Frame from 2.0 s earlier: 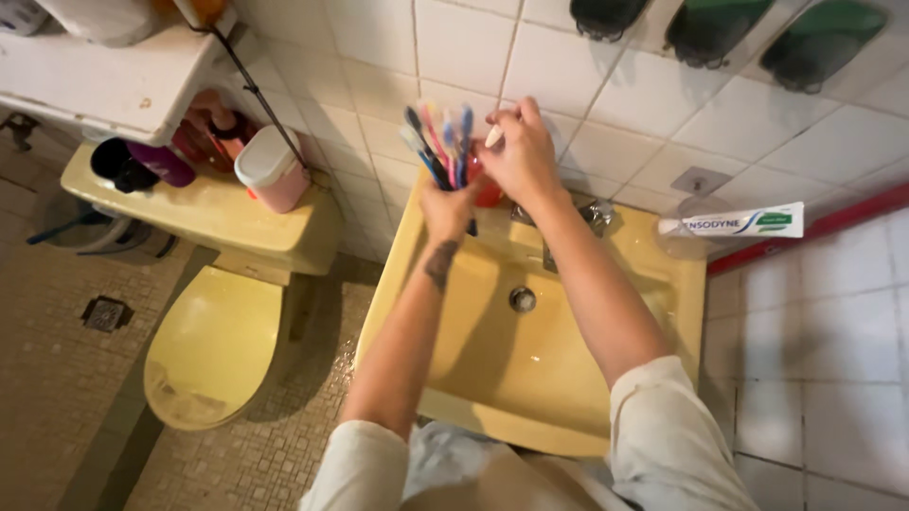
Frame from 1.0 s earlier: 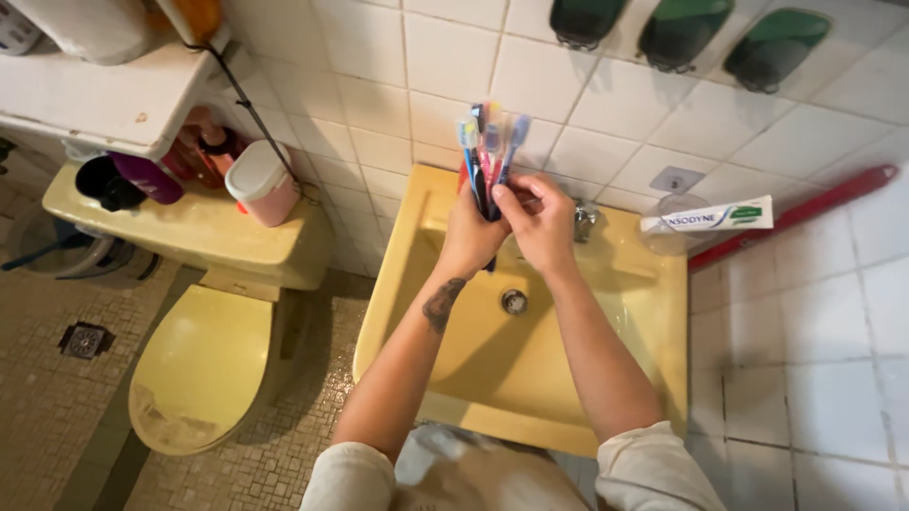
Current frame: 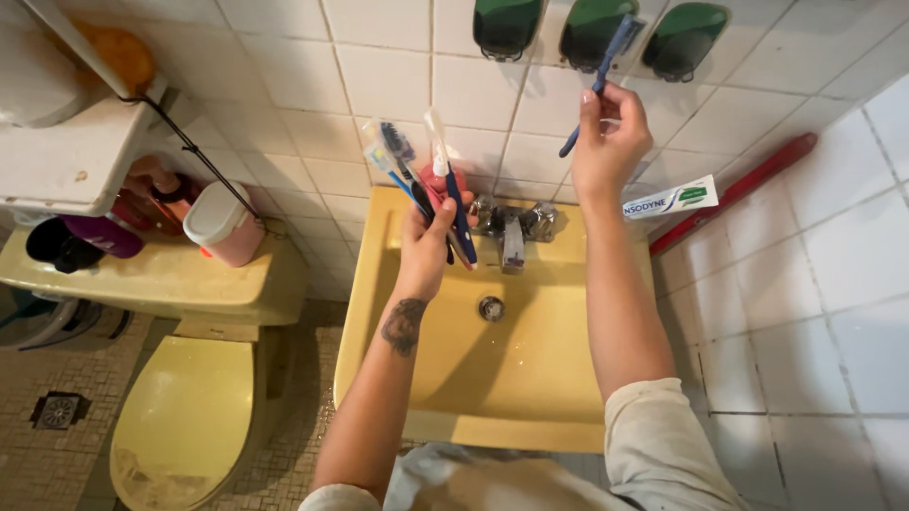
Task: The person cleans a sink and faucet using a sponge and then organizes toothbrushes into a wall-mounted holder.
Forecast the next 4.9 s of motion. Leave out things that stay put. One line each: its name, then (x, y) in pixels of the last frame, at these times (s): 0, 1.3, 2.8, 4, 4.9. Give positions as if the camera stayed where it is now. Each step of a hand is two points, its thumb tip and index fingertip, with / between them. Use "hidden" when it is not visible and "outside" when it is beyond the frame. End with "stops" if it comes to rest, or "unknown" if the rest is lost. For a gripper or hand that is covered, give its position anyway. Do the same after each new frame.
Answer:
dark blue toothbrush: (598, 87) (628, 99) (594, 98) stops
navy and white toothbrush: (452, 187) (527, 203) (547, 189) (642, 112) (642, 112)
dark gray toothbrush: (418, 187) (487, 197) (518, 195) (529, 196) (535, 187)
hot pink toothbrush: hidden (498, 197) (509, 181) (559, 188) (571, 212)
light blue toothbrush: (406, 189) (474, 197) (500, 207) (517, 204) (519, 197)
pink and white toothbrush: hidden hidden hidden (547, 212) (526, 212)
left hand: (450, 201)/(454, 180) (514, 221)/(523, 202) (530, 219)/(524, 206) (550, 225)/(561, 215) (539, 223)/(539, 200)
right hand: (588, 90)/(598, 86) (619, 104)/(625, 101) (540, 201)/(536, 200) (596, 181)/(596, 177) (526, 216)/(540, 205)

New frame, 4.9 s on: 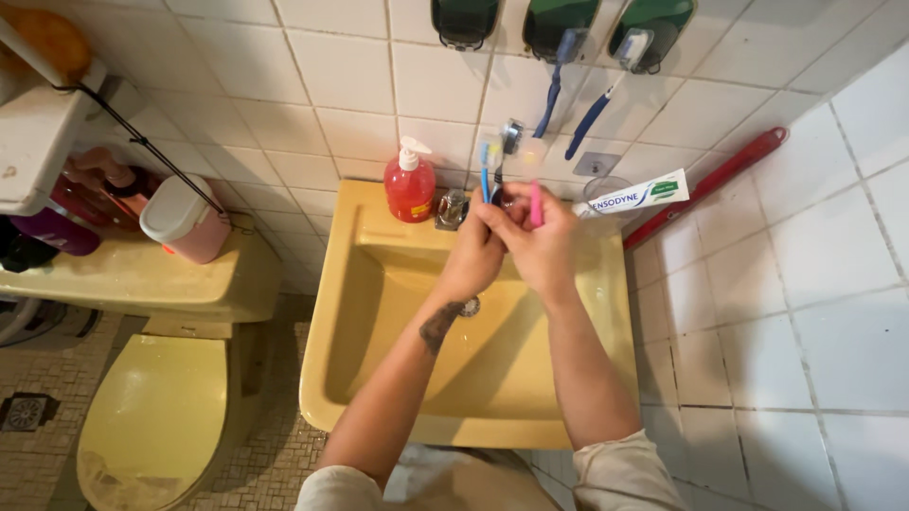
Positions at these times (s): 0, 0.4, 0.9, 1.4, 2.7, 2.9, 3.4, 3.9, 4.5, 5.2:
dark gray toothbrush: (500, 177) (549, 165) (653, 103) (645, 102) (636, 100) stops
hot pink toothbrush: (537, 203) (589, 172) (691, 129) (680, 127) (629, 164) (564, 140) (526, 99) (448, 72) stops
light blue toothbrush: (486, 187) (469, 188) (460, 192) (466, 189) (469, 190) (457, 190) (425, 193) (396, 188) (424, 180) (481, 94)
pink and white toothbrush: (492, 203) (484, 203) (478, 195) (487, 196) (488, 193) (477, 194) (448, 193) (427, 185) (424, 175) (365, 195)
left hand: (506, 214)/(505, 190) (490, 205)/(492, 196) (476, 200)/(494, 188) (483, 200)/(504, 189) (486, 200)/(502, 186) (477, 201)/(491, 185) (448, 199)/(462, 180) (426, 193)/(436, 173) (436, 200)/(421, 165) (389, 217)/(367, 170)
right hand: (491, 207)/(506, 196) (542, 179)/(544, 173) (646, 108)/(649, 100) (636, 109)/(639, 100) (617, 163)/(622, 139) (543, 153)/(564, 125) (512, 116)/(523, 105) (440, 85)/(453, 82) (421, 195)/(428, 185) (482, 87)/(487, 83)

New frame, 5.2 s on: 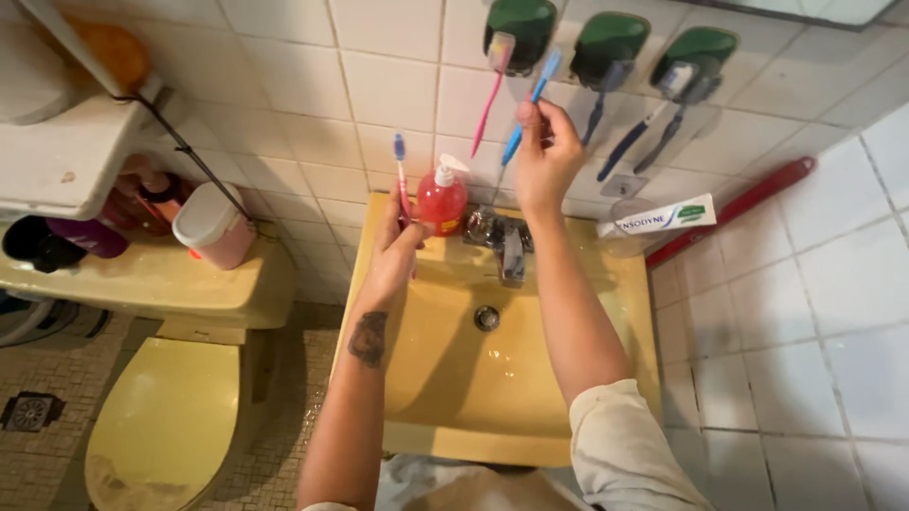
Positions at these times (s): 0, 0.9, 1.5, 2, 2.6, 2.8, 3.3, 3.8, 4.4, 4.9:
light blue toothbrush: (528, 111) (512, 99) stops
pink and white toothbrush: (405, 203) (455, 200) (562, 141) (574, 101) (561, 102) (562, 102) (558, 112) stops
left hand: (425, 225)/(405, 179) (461, 221)/(458, 197) (572, 167)/(553, 151) (569, 132)/(563, 119) (558, 120)/(548, 116) (558, 121)/(548, 114) (561, 157)/(550, 132) (562, 191)/(553, 177) (477, 289)/(481, 292) (512, 271)/(518, 281)
right hand: (525, 104)/(528, 102) (526, 139)/(540, 129) (546, 200)/(551, 185) (548, 168)/(551, 149) (578, 110)/(590, 100) (580, 112)/(594, 101) (679, 113)/(715, 101) (690, 85)/(704, 78) (538, 228)/(561, 221) (568, 247)/(553, 225)

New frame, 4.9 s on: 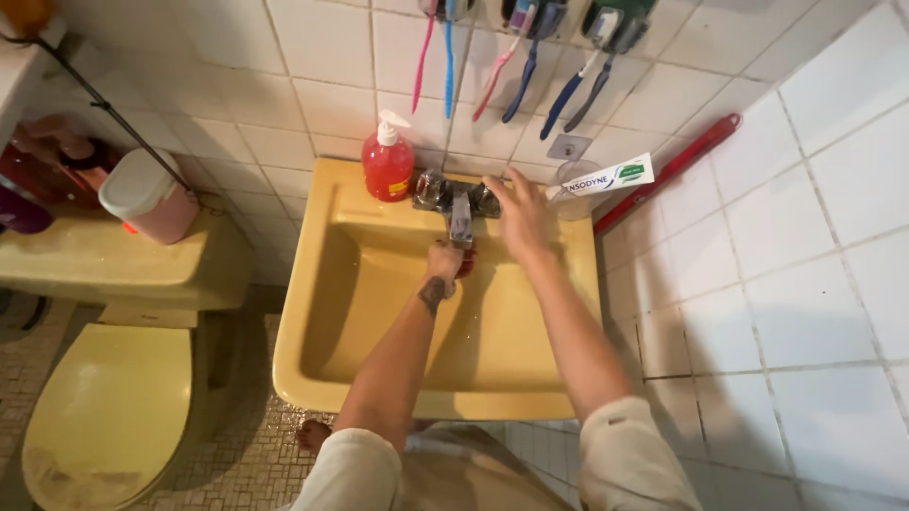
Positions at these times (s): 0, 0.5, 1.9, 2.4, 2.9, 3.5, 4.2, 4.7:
left hand: (463, 239)/(470, 248) (435, 257)/(435, 257) (418, 358)/(415, 356) (416, 388)/(419, 371) outside outside outside outside
right hand: (511, 205)/(496, 183) (429, 246)/(420, 255) (509, 240)/(530, 229) (475, 347)/(479, 323) (325, 400)/(329, 405) outside outside outside

